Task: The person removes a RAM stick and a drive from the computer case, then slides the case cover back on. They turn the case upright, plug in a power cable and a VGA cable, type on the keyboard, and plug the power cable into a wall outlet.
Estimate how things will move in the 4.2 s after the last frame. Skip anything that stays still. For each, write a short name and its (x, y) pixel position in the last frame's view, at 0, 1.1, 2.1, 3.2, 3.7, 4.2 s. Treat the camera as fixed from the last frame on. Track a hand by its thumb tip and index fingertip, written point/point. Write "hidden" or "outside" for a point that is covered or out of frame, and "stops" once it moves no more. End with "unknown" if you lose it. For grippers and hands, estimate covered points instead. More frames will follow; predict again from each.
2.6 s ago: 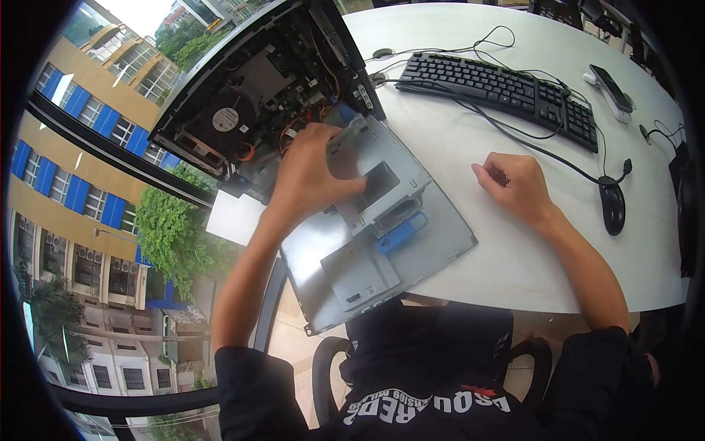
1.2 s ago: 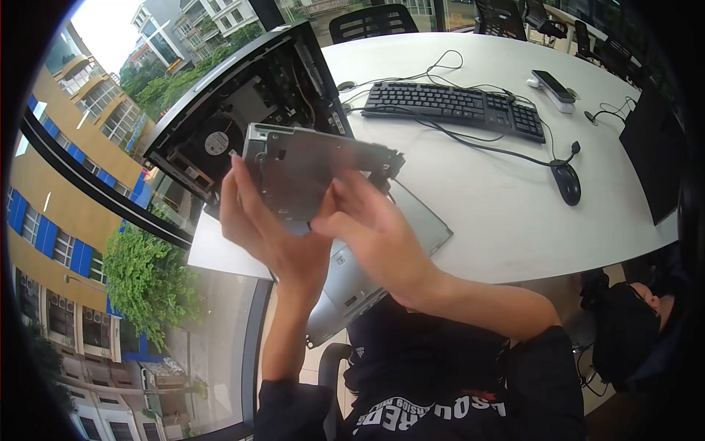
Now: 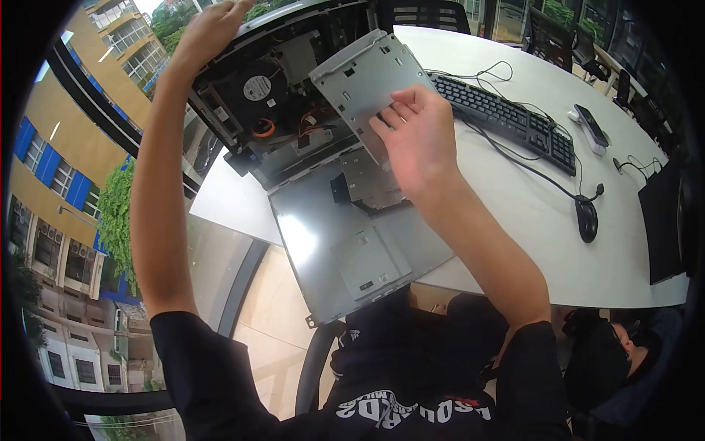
silver metal drive cage: (372, 94) (334, 41) (331, 40) hidden hidden (339, 54)
black computer case: (289, 94) (284, 87) (286, 88) hidden hidden (298, 108)
left hand: (245, 3)/(236, 4) (262, 12)/(258, 20) (269, 11)/(257, 24) unknown
right hand: (399, 89)/(392, 91) (352, 29)/(342, 31) (335, 32)/(334, 35) unknown

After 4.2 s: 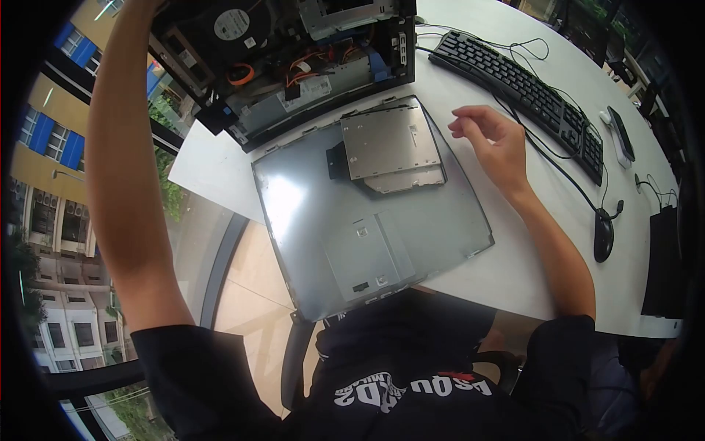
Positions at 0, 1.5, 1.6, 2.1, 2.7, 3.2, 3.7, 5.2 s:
slim optical drive: (390, 146) (390, 146) (390, 146) (395, 138) (382, 115) (414, 128) (315, 20) outside
black computer case: (292, 57) (320, 16) stops
left hand: outside (379, 206)/(390, 129) (387, 208)/(394, 118) (390, 143)/(395, 108) (370, 58)/(376, 78) (393, 123)/(388, 114) (291, 35)/(272, 19) outside
right hand: (466, 120)/(455, 115) (484, 161)/(490, 117) (487, 156)/(493, 120) (486, 152)/(492, 121) (492, 143)/(484, 124) (491, 150)/(471, 138) (492, 144)/(469, 137) (492, 154)/(470, 137)

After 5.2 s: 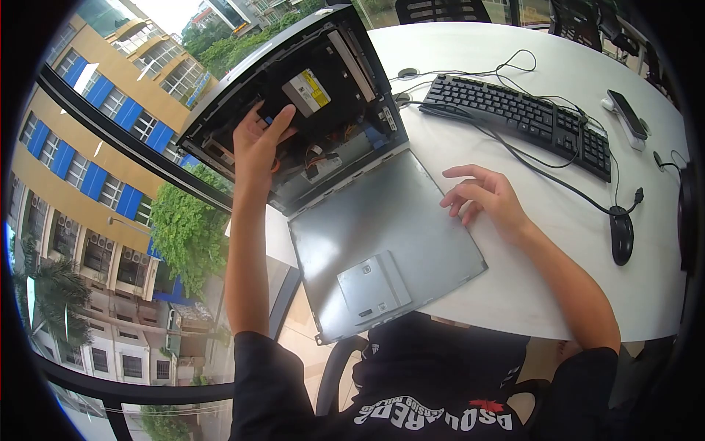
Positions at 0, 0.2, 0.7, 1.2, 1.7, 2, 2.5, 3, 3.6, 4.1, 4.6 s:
slim optical drive: (316, 88) (316, 86) (315, 87) (314, 88) (314, 89) (325, 78) stops
left hand: (293, 104)/(280, 94) (293, 105)/(278, 95) (294, 106)/(275, 100) (290, 111)/(259, 115) (295, 109)/(261, 116) (305, 102)/(270, 107) (307, 100)/(268, 120) (302, 86)/(260, 81) (315, 58)/(287, 35) (313, 75)/(288, 35) (298, 77)/(282, 30)

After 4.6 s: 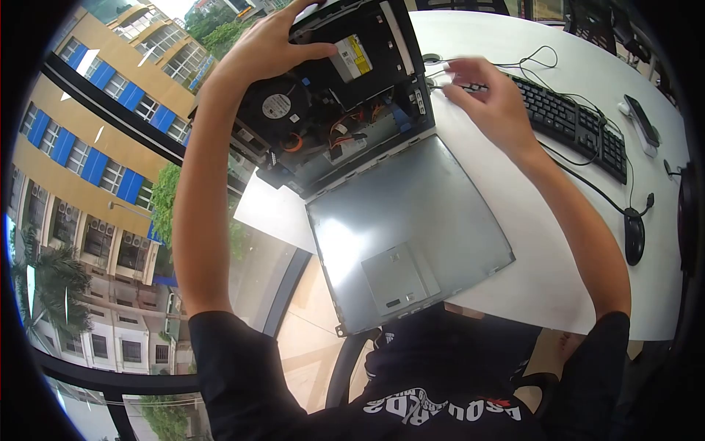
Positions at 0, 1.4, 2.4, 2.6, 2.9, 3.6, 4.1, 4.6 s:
left hand: (334, 48)/outside (325, 61)/outside (350, 172)/(334, 139) (347, 161)/(326, 129) (340, 161)/(330, 128) (341, 156)/(335, 124) (352, 155)/(351, 123) (407, 321)/(407, 253)
right hand: (444, 90)/(452, 66) (481, 152)/(489, 112) unknown

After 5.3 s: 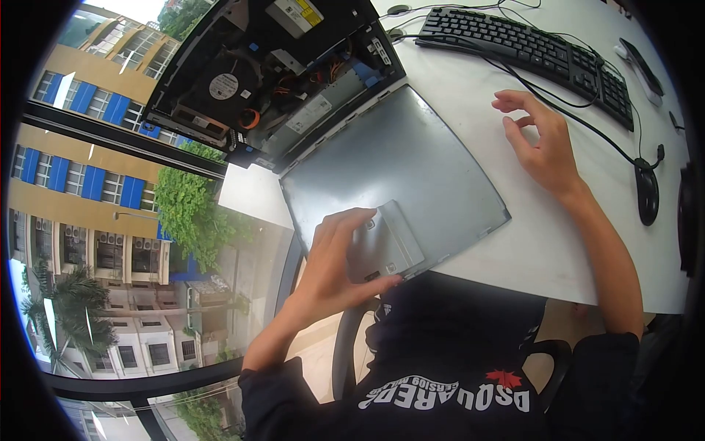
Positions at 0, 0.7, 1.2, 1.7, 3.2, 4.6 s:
computer case side panel: (391, 187) (386, 180) (389, 178) (385, 176) (389, 178) (287, 70)
left hand: (392, 281)/(372, 211) (385, 280)/(352, 220) (386, 276)/(349, 216) (380, 272)/(342, 207) (367, 285)/(350, 213) (187, 74)/(134, 66)
right hand: (510, 122)/(500, 96) (511, 119)/(500, 93) (511, 118)/(500, 93) (511, 118)/(500, 93) (473, 184)/(484, 105) (493, 137)/(496, 82)

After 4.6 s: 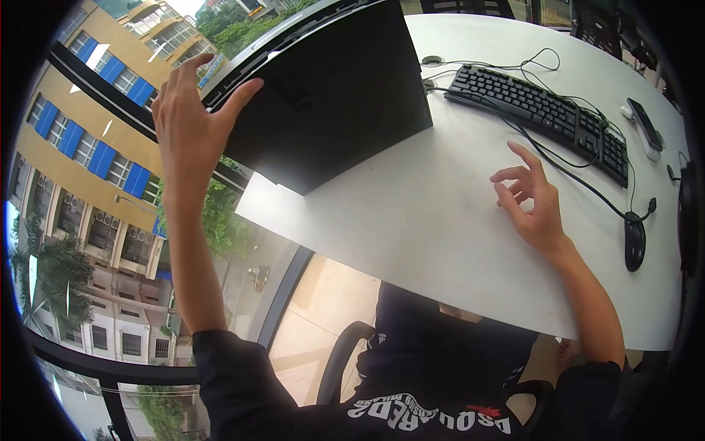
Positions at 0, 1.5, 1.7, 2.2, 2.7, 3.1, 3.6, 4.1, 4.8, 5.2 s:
computer case side panel: (331, 101) (312, 108) (298, 111) (303, 107) (301, 109) (303, 108) (310, 114) (308, 117) (294, 126) (295, 134)
left hand: (257, 84)/(205, 59) (254, 82)/(238, 60) (269, 84)/(237, 73) (250, 93)/(238, 65) (254, 94)/(242, 71) (253, 91)/(238, 74) (258, 87)/(241, 59) (272, 87)/(241, 44) (243, 100)/(234, 66) (255, 127)/(245, 73)
right hand: (502, 190)/(511, 144) (381, 71)/(374, 41) (251, 28)/(274, 11) (271, 67)/(295, 22) (269, 66)/(281, 21) (273, 63)/(283, 23) (306, 60)/(306, 4) (299, 58)/(310, 6) (309, 75)/(315, 6) (323, 92)/(326, 13)

